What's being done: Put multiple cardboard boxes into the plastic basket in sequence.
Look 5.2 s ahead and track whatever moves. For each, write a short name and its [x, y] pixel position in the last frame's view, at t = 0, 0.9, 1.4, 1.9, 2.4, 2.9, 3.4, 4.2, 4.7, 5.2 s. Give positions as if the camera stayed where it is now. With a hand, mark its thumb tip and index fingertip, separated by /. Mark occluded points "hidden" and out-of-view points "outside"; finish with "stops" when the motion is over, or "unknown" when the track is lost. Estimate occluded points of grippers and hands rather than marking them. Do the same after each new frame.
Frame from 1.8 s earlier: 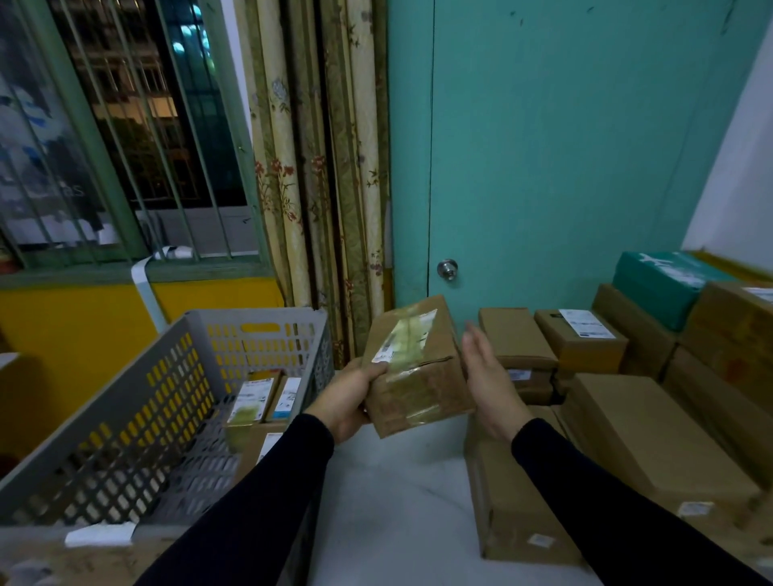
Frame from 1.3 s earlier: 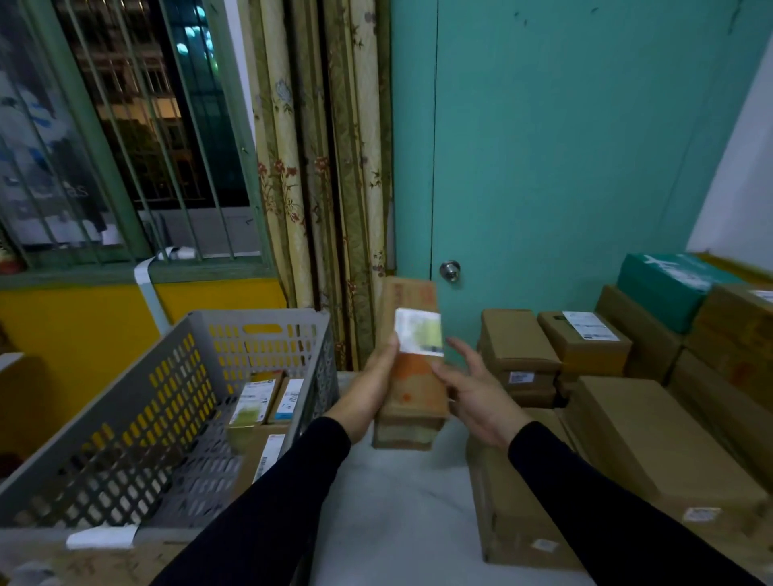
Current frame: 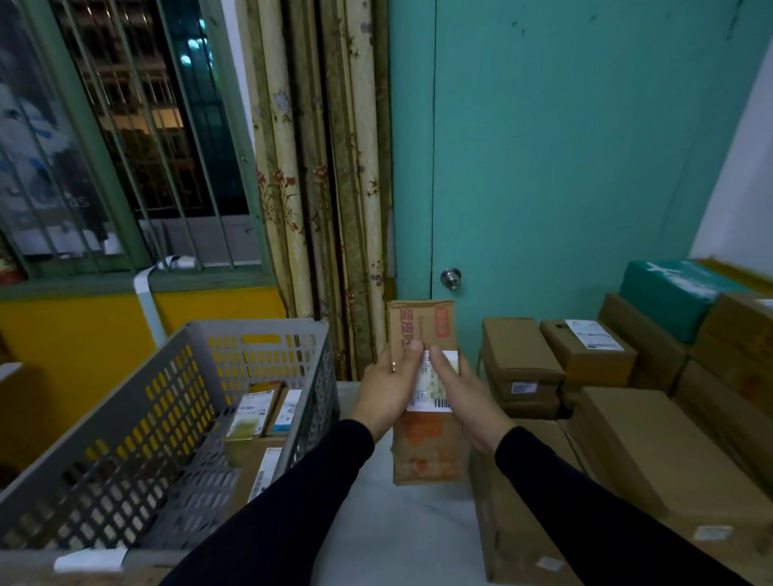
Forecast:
cardboard box with orange print and taped label: [424, 391] [417, 379] [428, 380] [423, 374] [424, 367] [418, 357] [397, 362] [239, 357] [177, 425] [170, 494]
left hand: [425, 335]/[415, 334] [361, 317]/[409, 347] [412, 394]/[421, 351] [416, 361]/[418, 347] [414, 359]/[418, 342] [411, 357]/[406, 324] [360, 340]/[354, 330] [205, 352]/[214, 354] [149, 413]/[156, 413] [143, 475]/[135, 478]
right hand: [429, 346]/[420, 342] [471, 340]/[445, 342] [437, 344]/[441, 348] [423, 361]/[421, 349] [423, 363]/[427, 345] [426, 344]/[415, 338] [420, 333]/[413, 343] [276, 334]/[269, 342] [210, 422]/[216, 421] [212, 486]/[217, 490]

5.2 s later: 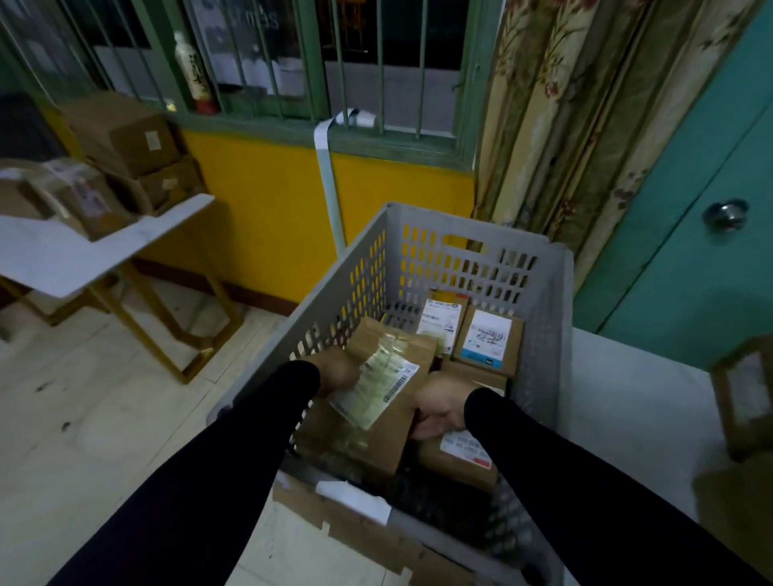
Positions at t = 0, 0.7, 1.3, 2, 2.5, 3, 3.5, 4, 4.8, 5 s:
cardboard box with orange print and taped label: [368, 396] [376, 414] [388, 403] stops
cardboard box with yellow tape and white label: [739, 520] [739, 520] [739, 520] [739, 520] outside outside outside [764, 508] [757, 536] [738, 544]
left hand: [350, 372]/[346, 377] [366, 377]/[361, 393] [512, 289]/[498, 272] outside outside outside outside outside [752, 446]/[750, 470] [755, 484]/[742, 492]
right hand: [412, 406]/[409, 405] [410, 386]/[418, 387] [592, 316]/[590, 312] outside outside outside outside outside outside outside

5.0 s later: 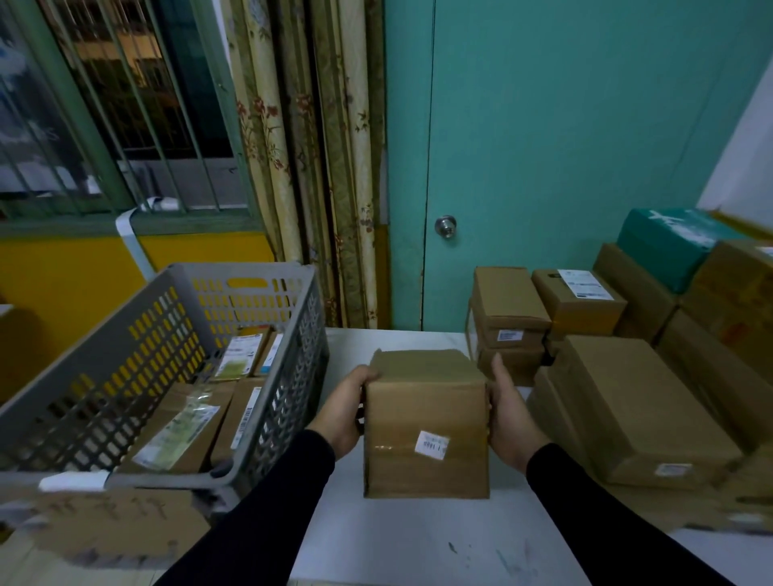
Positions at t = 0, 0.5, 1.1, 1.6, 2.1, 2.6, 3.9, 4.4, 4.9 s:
cardboard box with yellow tape and white label: [426, 423] [423, 395] [422, 381] [421, 392] [417, 419] [416, 416] [418, 383] [416, 402] [414, 380]
left hand: [379, 369]/[388, 380] [412, 390]/[389, 373] [410, 387]/[385, 359] [388, 356]/[371, 367] [408, 362]/[384, 343] [393, 364]/[378, 346] [405, 379]/[380, 355] [368, 340]/[381, 358] [391, 384]/[367, 359]
right hand: [489, 353]/[456, 367] [437, 395]/[468, 369] [435, 392]/[457, 361] [438, 384]/[468, 357] [434, 373]/[473, 341] [427, 372]/[452, 341] [430, 370]/[451, 345] [476, 343]/[451, 346] [432, 381]/[437, 364]

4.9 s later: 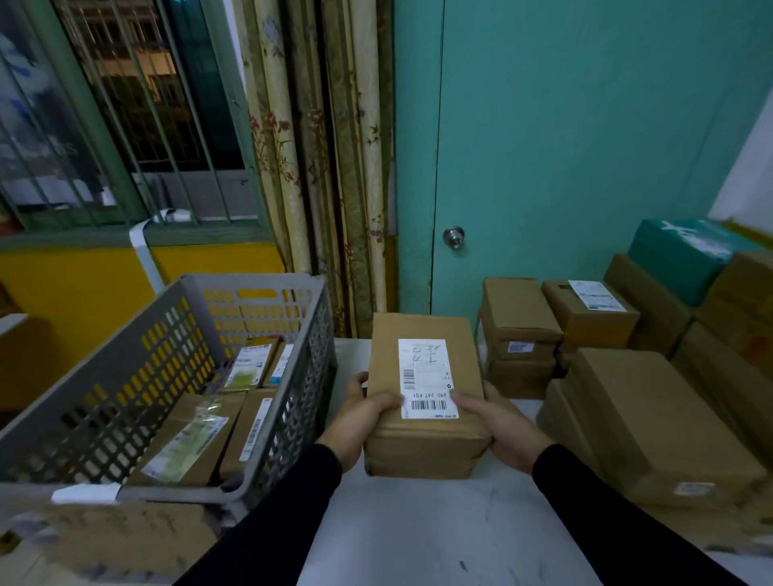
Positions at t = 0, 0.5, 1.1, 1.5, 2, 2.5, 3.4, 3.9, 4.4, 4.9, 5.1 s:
cardboard box with yellow tape and white label: [425, 393] [424, 385] [423, 391] [423, 410] [422, 416] [407, 412] [442, 410] [439, 403] [438, 395] [426, 412] [429, 405]
left hand: [403, 397]/[378, 371] [409, 397]/[389, 368] [396, 352]/[374, 358] [408, 358]/[395, 349] [405, 362]/[394, 353] [383, 374]/[377, 373] [422, 368]/[414, 365] [421, 389]/[398, 363] [385, 348]/[384, 354] [361, 342]/[389, 363] [397, 382]/[389, 368]
right hand: [444, 394]/[449, 377] [436, 400]/[446, 370] [452, 363]/[453, 361] [441, 355]/[441, 347] [437, 363]/[443, 354] [472, 371]/[461, 382] [466, 380]/[472, 382] [458, 384]/[466, 377] [486, 353]/[467, 358] [494, 356]/[457, 366] [476, 355]/[454, 359]

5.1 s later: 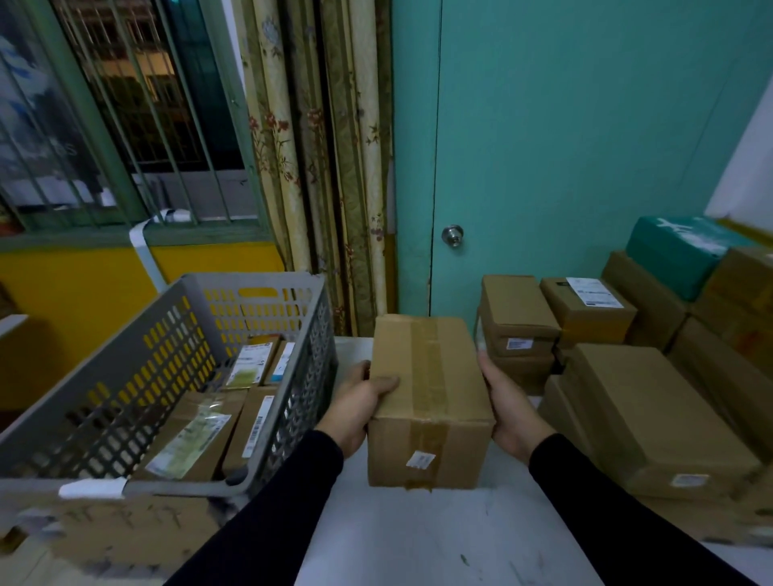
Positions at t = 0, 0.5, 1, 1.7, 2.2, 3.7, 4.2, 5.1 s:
cardboard box with yellow tape and white label: [429, 400] [433, 391] [433, 388] [425, 400] [424, 376] [337, 264] [242, 277] [251, 358]
left hand: [397, 378]/[390, 364] [412, 379]/[391, 354] [411, 381]/[391, 355] [405, 362]/[387, 356] [352, 311]/[373, 332] [263, 293]/[271, 284] [112, 291]/[118, 284] [158, 324]/[156, 317]
right hand: [475, 350]/[453, 354] [446, 384]/[462, 361] [445, 382]/[464, 356] [441, 362]/[452, 349] [493, 323]/[460, 326] [399, 259]/[378, 268] [195, 258]/[233, 256] [213, 330]/[238, 334]

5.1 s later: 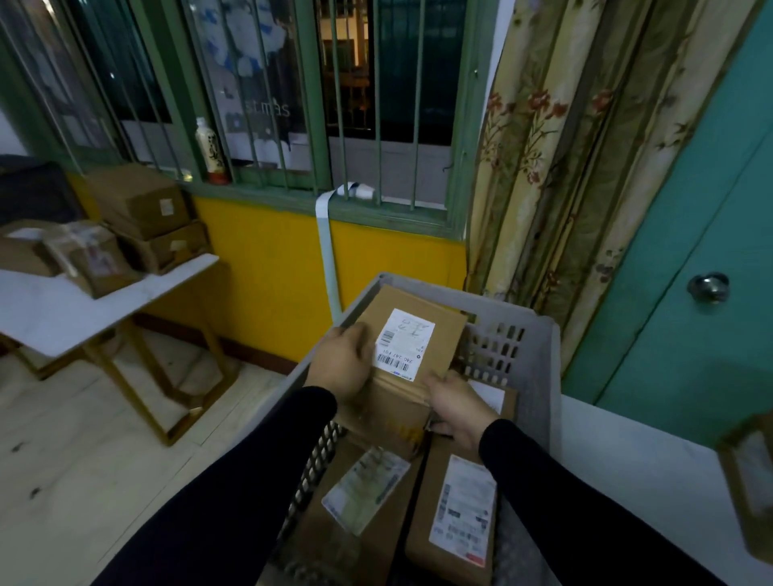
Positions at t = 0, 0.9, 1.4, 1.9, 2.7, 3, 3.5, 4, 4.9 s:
cardboard box with yellow tape and white label: [399, 360] [397, 358] [376, 338] stops
left hand: [368, 343]/[362, 330] [380, 337]/[372, 326] [579, 366]/[560, 350] outside outside outside outside outside outside
right hand: [422, 366]/[437, 368] [444, 342]/[451, 345] [668, 420]/[668, 408] outside outside outside outside outside outside

